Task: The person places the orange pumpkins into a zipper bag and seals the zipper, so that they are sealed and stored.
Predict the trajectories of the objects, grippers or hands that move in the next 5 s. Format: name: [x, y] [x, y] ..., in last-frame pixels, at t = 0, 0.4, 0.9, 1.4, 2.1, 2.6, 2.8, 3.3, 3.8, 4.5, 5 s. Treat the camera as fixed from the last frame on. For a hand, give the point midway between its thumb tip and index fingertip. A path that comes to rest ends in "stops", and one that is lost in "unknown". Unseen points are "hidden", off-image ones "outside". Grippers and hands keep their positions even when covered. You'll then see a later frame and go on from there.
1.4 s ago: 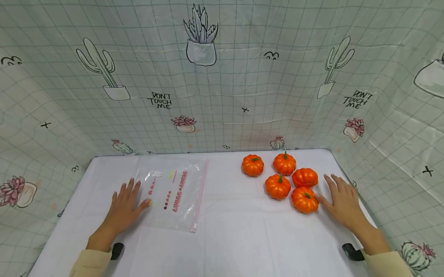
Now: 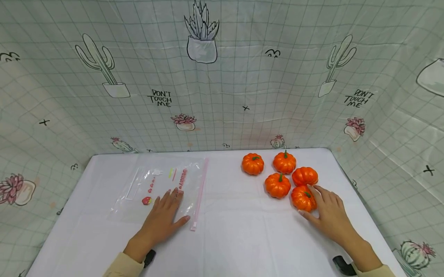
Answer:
small orange pumpkin: [304, 199] [304, 199] [304, 199] [304, 199] [304, 199] [304, 199] [304, 199] [302, 200] [296, 203] [268, 205] [243, 205]
left hand: [188, 204] [197, 207] [204, 211] [205, 213] [194, 208] [188, 210] [185, 204] [184, 200] [186, 200] [190, 199] [194, 200]
right hand: [304, 199] [304, 200] [303, 200] [304, 201] [304, 201] [304, 202] [304, 201] [302, 201] [296, 202] [268, 206] [243, 205]

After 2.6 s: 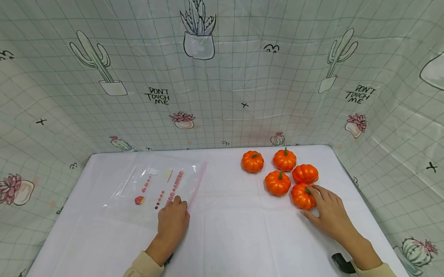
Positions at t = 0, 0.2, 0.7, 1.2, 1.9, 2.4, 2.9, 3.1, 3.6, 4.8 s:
small orange pumpkin: [304, 196] [304, 196] [302, 197] [296, 201] [268, 203] [242, 203] [222, 197] [215, 195] [209, 196] [208, 192]
left hand: [187, 208] [185, 203] [183, 199] [185, 198] [189, 198] [193, 199] [194, 199] [195, 200] [195, 198] [196, 196]
right hand: [304, 200] [304, 199] [303, 199] [296, 200] [268, 204] [243, 204] [223, 197] [217, 195] [210, 196] [211, 193]

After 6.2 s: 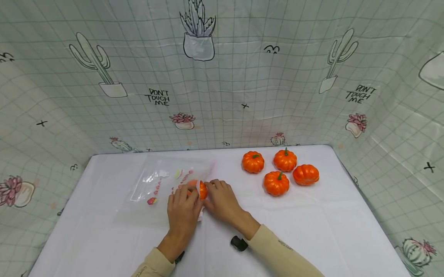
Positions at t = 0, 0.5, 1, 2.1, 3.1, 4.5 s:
small orange pumpkin: [198, 189] [195, 190] [193, 190] [187, 195] [183, 196] [183, 196]
small orange pumpkin: [276, 183] [276, 183] [276, 183] [276, 183] [276, 183] [230, 200]
left hand: [201, 195] [203, 197] [203, 200] [189, 212] [183, 215] [188, 211]
right hand: [206, 191] [206, 191] [209, 192] [252, 193] [277, 185] [234, 199]

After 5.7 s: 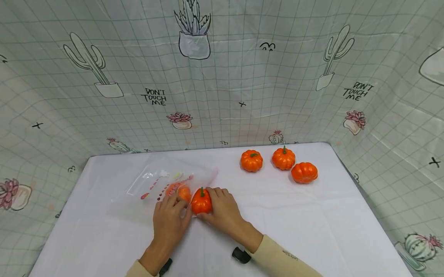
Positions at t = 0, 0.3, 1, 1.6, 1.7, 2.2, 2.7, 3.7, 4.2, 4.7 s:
small orange pumpkin: [178, 194] [176, 195] [170, 195] [165, 195] stops
small orange pumpkin: [202, 202] [199, 203] [197, 194] [194, 192] stops
right hand: [204, 201] [202, 201] [206, 196] [204, 194] [204, 194] [212, 194] [243, 187] [285, 180] [303, 171] [304, 169]

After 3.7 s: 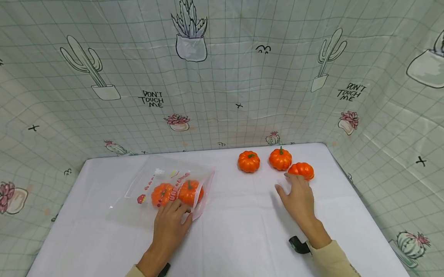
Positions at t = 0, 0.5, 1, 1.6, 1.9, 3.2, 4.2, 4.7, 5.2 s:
small orange pumpkin: [191, 192] [191, 192] [191, 192] [191, 192] [191, 192] [191, 192] [182, 186] [180, 184] [178, 182]
small orange pumpkin: [301, 171] [299, 169] [299, 169] [298, 174] [275, 185] [207, 204] [199, 200] [196, 194] [197, 190]
right hand: [282, 180] [300, 171] [301, 169] [298, 173] [275, 185] [207, 203] [201, 200] [203, 195] [204, 192]

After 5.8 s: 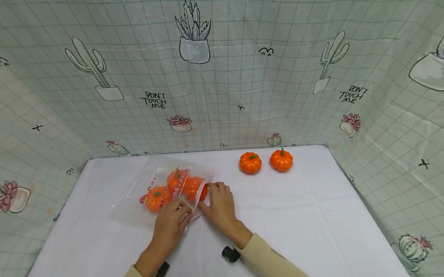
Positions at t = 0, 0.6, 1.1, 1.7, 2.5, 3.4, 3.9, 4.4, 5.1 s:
small orange pumpkin: [281, 161] [281, 161] [281, 161] [281, 161] [281, 160] [285, 167] [255, 190] [225, 207] [203, 206]
right hand: [205, 193] [214, 193] [239, 191] [265, 182] [285, 159] [287, 168] [259, 191] [229, 206] [206, 205]

